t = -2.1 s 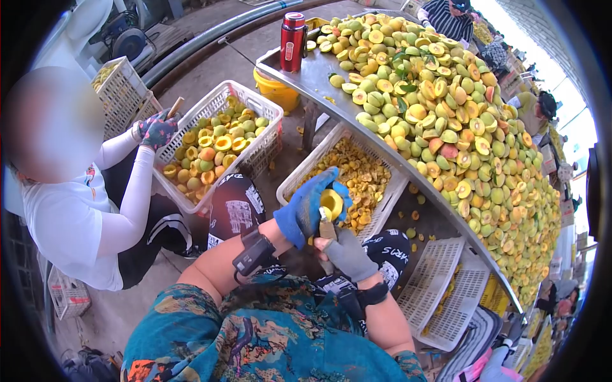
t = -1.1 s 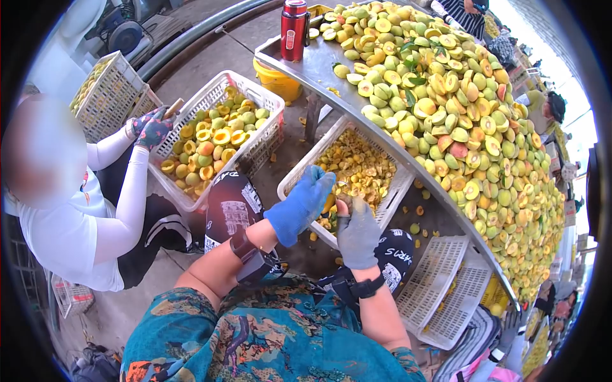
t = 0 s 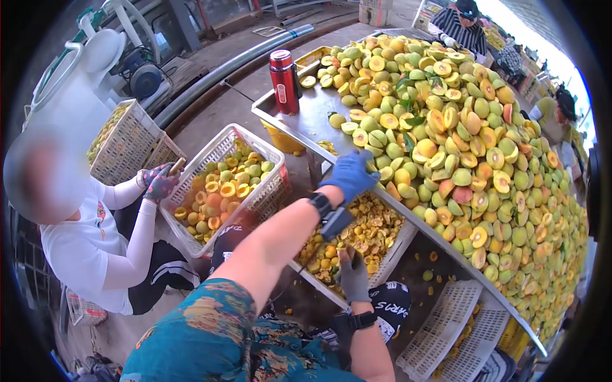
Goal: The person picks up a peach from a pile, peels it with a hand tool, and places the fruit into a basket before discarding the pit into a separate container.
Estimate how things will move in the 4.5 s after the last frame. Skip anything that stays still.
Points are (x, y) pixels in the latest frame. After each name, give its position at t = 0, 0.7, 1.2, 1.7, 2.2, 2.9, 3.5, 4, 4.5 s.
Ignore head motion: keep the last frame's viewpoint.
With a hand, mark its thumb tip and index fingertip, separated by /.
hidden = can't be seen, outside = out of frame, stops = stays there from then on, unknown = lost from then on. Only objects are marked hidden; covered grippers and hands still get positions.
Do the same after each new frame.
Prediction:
wooden-handled pitting tool: (350, 254) (287, 281) (273, 295) (278, 307) (288, 294) (326, 267) (329, 268) (339, 264) (344, 260)
yellow-green peach half: (370, 166) (264, 267) (252, 286) (262, 299) (288, 262) (305, 249) (306, 250) (252, 217) hidden
left hand: (375, 176)/(365, 159) (251, 257)/(270, 242) (233, 271)/(257, 263) (253, 267)/(282, 293) (281, 231)/(298, 247) (300, 239)/(304, 227) (307, 249)/(311, 231) (249, 223)/(244, 200) (358, 169)/(358, 159)
right hand: (341, 253)/(345, 252) (272, 286)/(287, 277) (263, 302)/(273, 293) (265, 316)/(281, 311) (277, 302)/(282, 308) (321, 267)/(318, 267) (323, 273)/(332, 262) (337, 262)/(342, 260) (348, 249)/(340, 257)

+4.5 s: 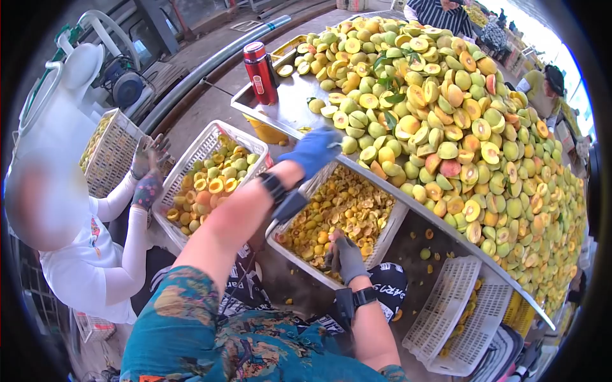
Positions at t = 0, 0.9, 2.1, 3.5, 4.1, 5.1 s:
wooden-handled pitting tool: (335, 244) (283, 250) (294, 276) (334, 243) (342, 241) (267, 280)
yellow-green peach half: (348, 145) (271, 231) (286, 259) hidden hidden hidden
orange-yellow peach half: hidden hidden hidden hidden (384, 152) (249, 262)
left hand: (338, 150)/(337, 141) (248, 209)/(283, 210) (292, 236)/(309, 257) (267, 182)/(266, 159) (376, 156)/(386, 151) (221, 237)/(268, 239)
right hand: (337, 232)/(330, 241) (272, 256)/(286, 247) (283, 286)/(289, 295) (333, 241)/(337, 244) (341, 236)/(339, 240) (255, 282)/(266, 273)

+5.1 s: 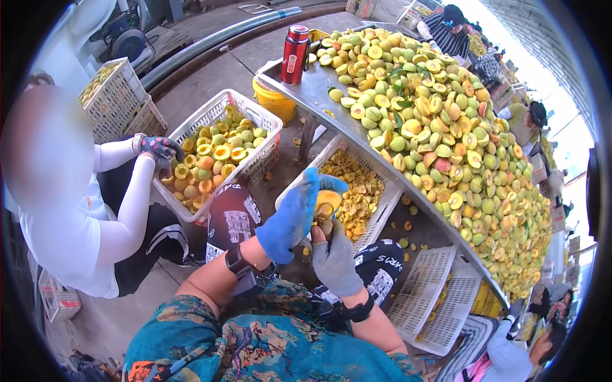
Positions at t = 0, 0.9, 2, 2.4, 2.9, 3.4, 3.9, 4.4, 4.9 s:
wooden-handled pitting tool: (325, 227) (355, 243) (376, 219) (370, 225) (376, 210) (328, 212) (316, 240) (314, 248) (319, 242)
orange-yellow peach half: (326, 203) (328, 189) hidden hidden hidden hidden hidden hidden hidden
yellow-green peach half: (375, 135) (375, 135) (375, 135) (379, 132) (384, 129) (311, 178) (284, 233) (293, 246) (307, 235)
left hand: (312, 175)/(339, 186) (318, 162)/(333, 171) (357, 132)/(364, 124) (363, 125)/(353, 123) (378, 137)/(378, 124) (308, 165)/(328, 165) (287, 200)/(312, 194) (287, 191)/(325, 214) (317, 184)/(332, 222)
right hand: (316, 228)/(321, 223) (370, 231)/(345, 255) (393, 210)/(364, 214) (385, 214)/(357, 219) (366, 210)/(366, 208) (313, 216)/(334, 201) (308, 245)/(321, 227) (304, 255)/(309, 244) (303, 256)/(303, 258)

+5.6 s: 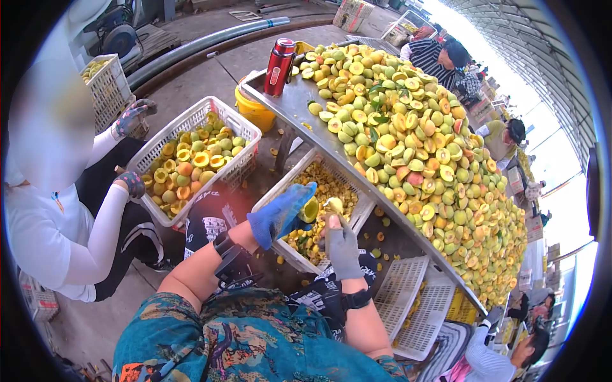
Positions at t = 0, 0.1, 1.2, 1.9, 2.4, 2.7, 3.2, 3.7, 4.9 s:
wooden-handled pitting tool: (333, 220) (331, 222) (365, 223) (385, 234) (369, 153) (379, 144) (391, 143) (395, 140) (389, 138)
bunch of peach halves: hidden hidden hidden (332, 72) (332, 72) (332, 72) (338, 60) (332, 77) (346, 97)
left hand: (305, 192)/(313, 189) (311, 199)/(317, 192) (196, 185)/(189, 170) (235, 197)/(240, 171) (323, 104)/(317, 105) (331, 56)/(329, 55) (344, 46)/(336, 45) (335, 70)/(339, 66) (315, 70)/(301, 64)
right hand: (336, 216)/(323, 222) (329, 219)/(328, 220) (364, 226)/(359, 231) (394, 229)/(379, 230) (379, 146)/(365, 149) (389, 140)/(376, 141) (399, 142)/(387, 144) (401, 139)/(389, 142) (395, 136)/(383, 138)

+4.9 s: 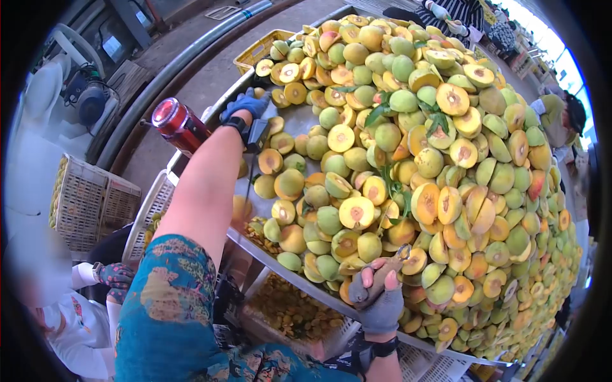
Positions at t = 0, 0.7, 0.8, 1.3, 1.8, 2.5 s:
wooden-handled pitting tool: (384, 274) (384, 295) (381, 297) (335, 346) outside outside
bunch of peach halves: (298, 181) (313, 209) (287, 191) stops
orange-yellow peach half: hidden hidden hidden (305, 334) outside outside
left hand: (270, 95)/(250, 89) (350, 212)/(339, 182) (369, 224)/(367, 200) (310, 349)/(310, 313) outside outside
right hand: (396, 275)/(377, 267) (401, 289)/(385, 277) (400, 289)/(383, 279) (331, 347)/(329, 326) outside outside

